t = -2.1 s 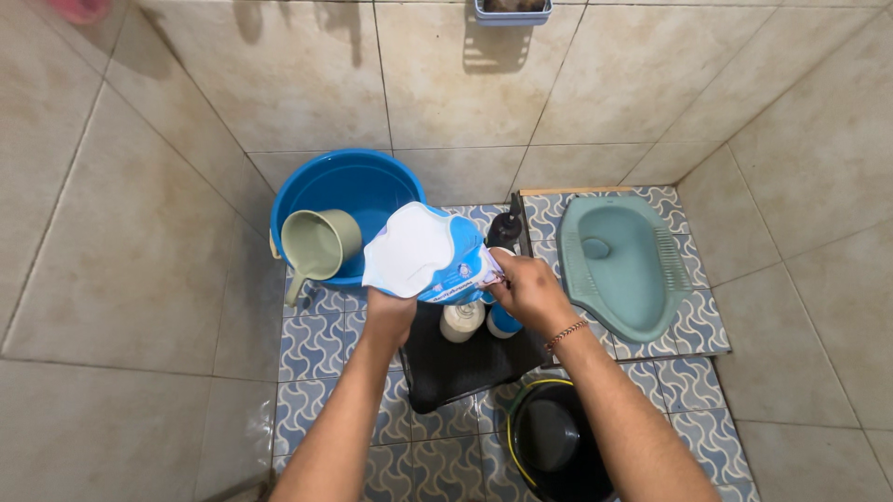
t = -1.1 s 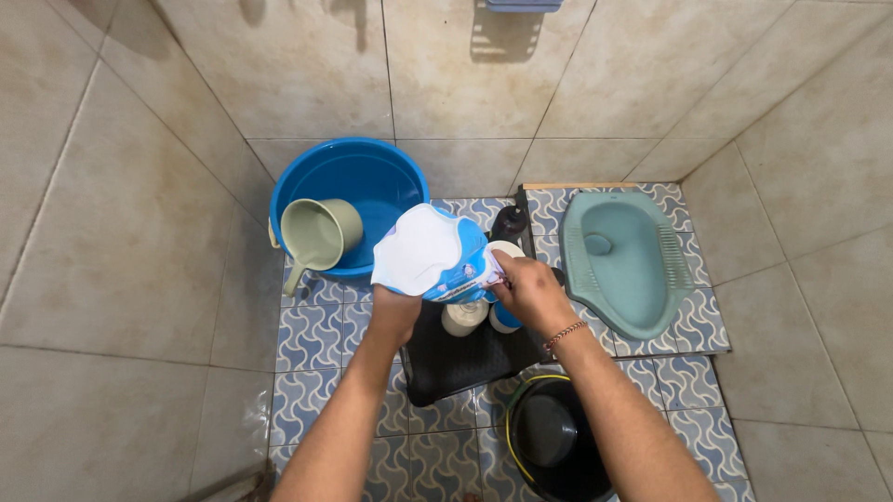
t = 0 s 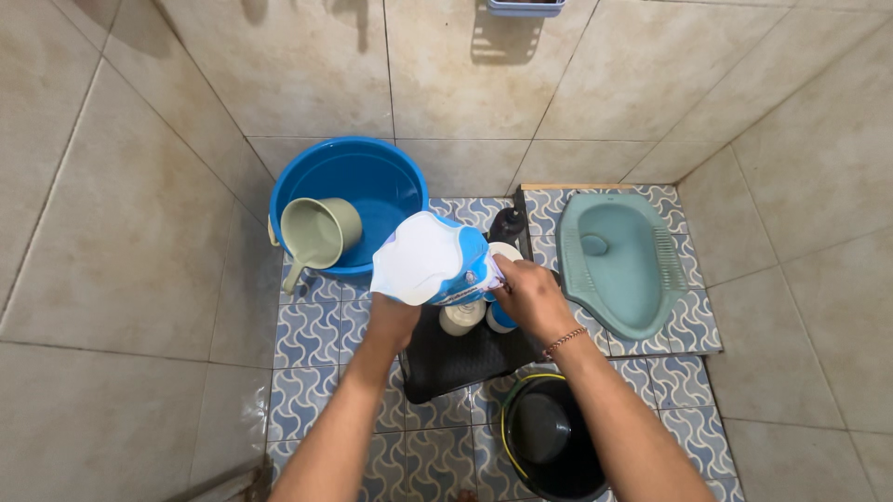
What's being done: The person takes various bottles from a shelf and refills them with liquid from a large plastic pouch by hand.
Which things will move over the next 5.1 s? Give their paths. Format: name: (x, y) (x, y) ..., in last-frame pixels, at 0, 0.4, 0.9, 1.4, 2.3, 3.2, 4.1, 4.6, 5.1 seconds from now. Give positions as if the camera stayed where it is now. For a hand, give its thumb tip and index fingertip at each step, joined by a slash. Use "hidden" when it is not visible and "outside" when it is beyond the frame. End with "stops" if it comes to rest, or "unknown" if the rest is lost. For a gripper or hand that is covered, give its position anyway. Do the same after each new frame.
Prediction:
left hand: (436, 274)/(412, 236) (435, 276)/(414, 241) (433, 277)/(414, 248) (433, 276)/(413, 243) (431, 278)/(417, 249) (437, 281)/(416, 246) (441, 286)/(442, 259) (437, 284)/(426, 249) (442, 277)/(437, 247)

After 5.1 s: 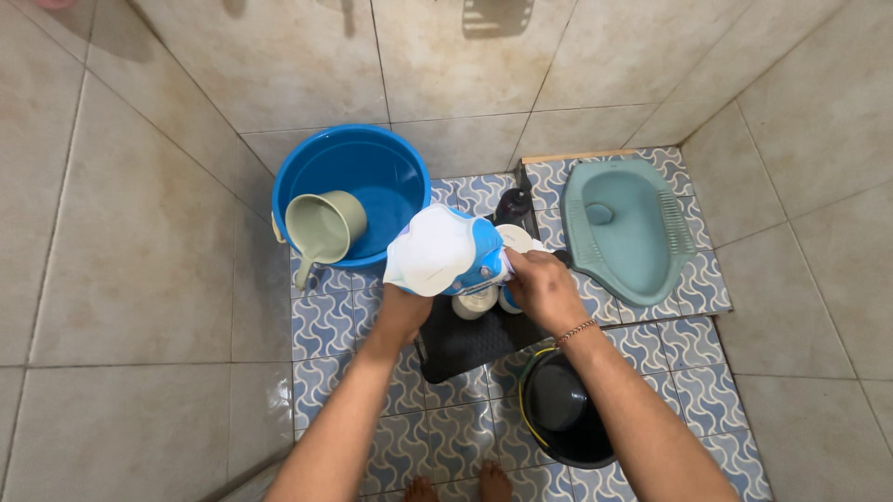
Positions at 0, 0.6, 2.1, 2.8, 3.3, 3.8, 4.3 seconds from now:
left hand: (449, 263)/(442, 232) (461, 269)/(442, 233) (459, 263)/(437, 225) (452, 253)/(438, 227) (451, 253)/(436, 227) (445, 249)/(433, 224) (441, 243)/(429, 219)

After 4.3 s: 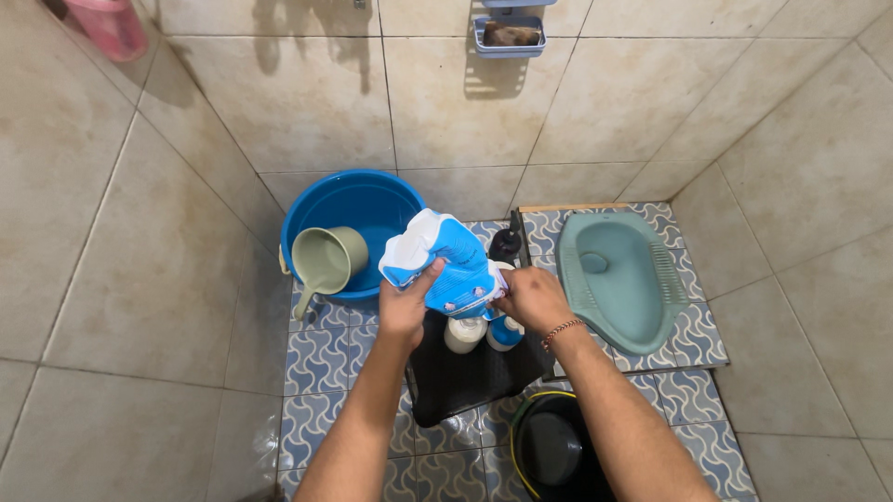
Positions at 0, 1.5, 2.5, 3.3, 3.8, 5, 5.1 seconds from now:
left hand: (439, 263)/(429, 243) (441, 264)/(428, 244) (443, 266)/(434, 249) (443, 267)/(432, 248) (444, 267)/(434, 249) (453, 305)/(438, 268) (453, 300)/(436, 264)

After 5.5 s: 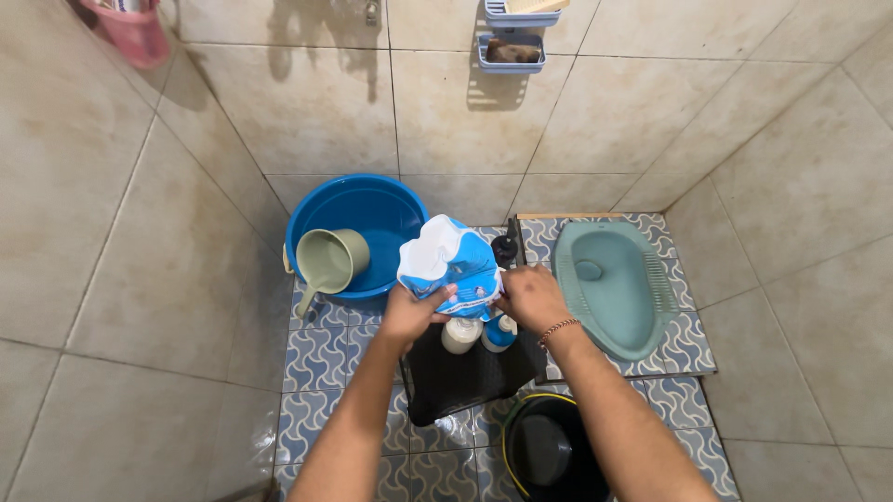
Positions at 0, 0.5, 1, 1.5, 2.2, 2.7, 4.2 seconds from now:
left hand: (452, 290)/(445, 277) (453, 286)/(444, 270) (449, 285)/(438, 270) (446, 289)/(439, 266) (443, 289)/(431, 262) (442, 287)/(434, 263) (443, 286)/(442, 270)

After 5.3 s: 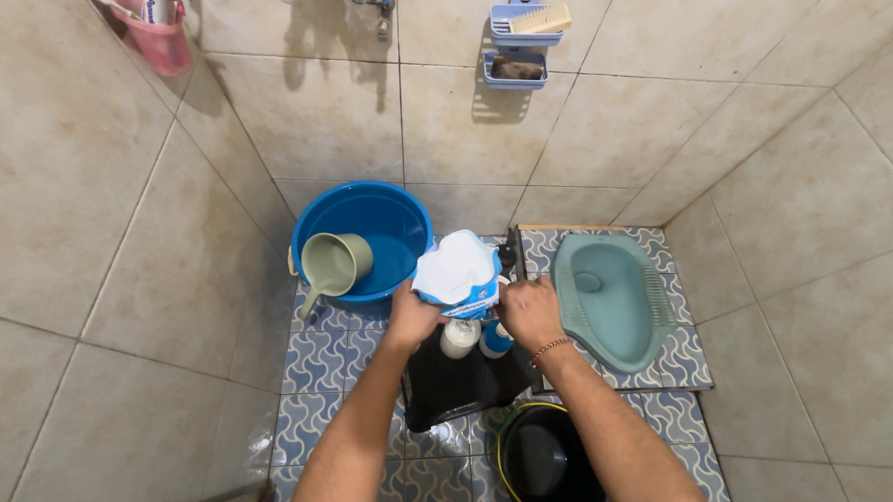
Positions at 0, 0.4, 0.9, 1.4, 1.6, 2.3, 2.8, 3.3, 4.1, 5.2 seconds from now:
blue and white plastic refill pouch: (459, 275) (459, 275) (458, 275) (458, 275) (458, 274) (459, 275) (459, 278) (458, 277) (455, 260) (438, 257)
right hand: (500, 302)/(506, 304) (499, 302)/(503, 303) (498, 303)/(502, 301) (498, 303)/(500, 300) (497, 303)/(501, 301) (497, 304)/(500, 302) (498, 306)/(500, 304) (497, 305)/(499, 303) (490, 292)/(498, 287) (483, 292)/(493, 278)

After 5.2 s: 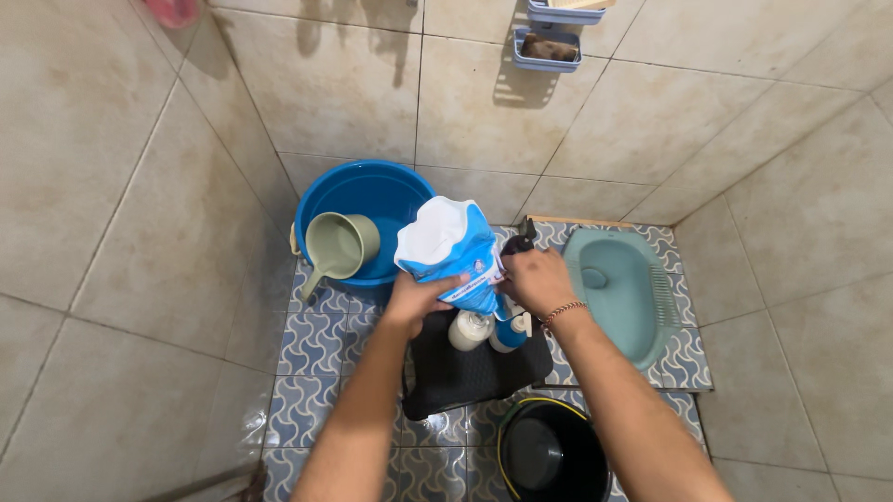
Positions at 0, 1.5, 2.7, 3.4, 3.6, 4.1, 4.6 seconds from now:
blue and white plastic refill pouch: (452, 252) (455, 259) (459, 272) (449, 269) (439, 269) (436, 265) (458, 273)
left hand: (461, 282)/(445, 256) (474, 287)/(457, 248) (474, 280)/(461, 252) (469, 283)/(457, 253) (462, 291)/(444, 263) (460, 292)/(443, 264) (472, 299)/(455, 265)
right hand: (496, 291)/(507, 277) (498, 287)/(510, 279) (510, 292)/(515, 288) (509, 284)/(512, 278) (497, 278)/(507, 271) (493, 275)/(505, 259) (504, 288)/(516, 268)

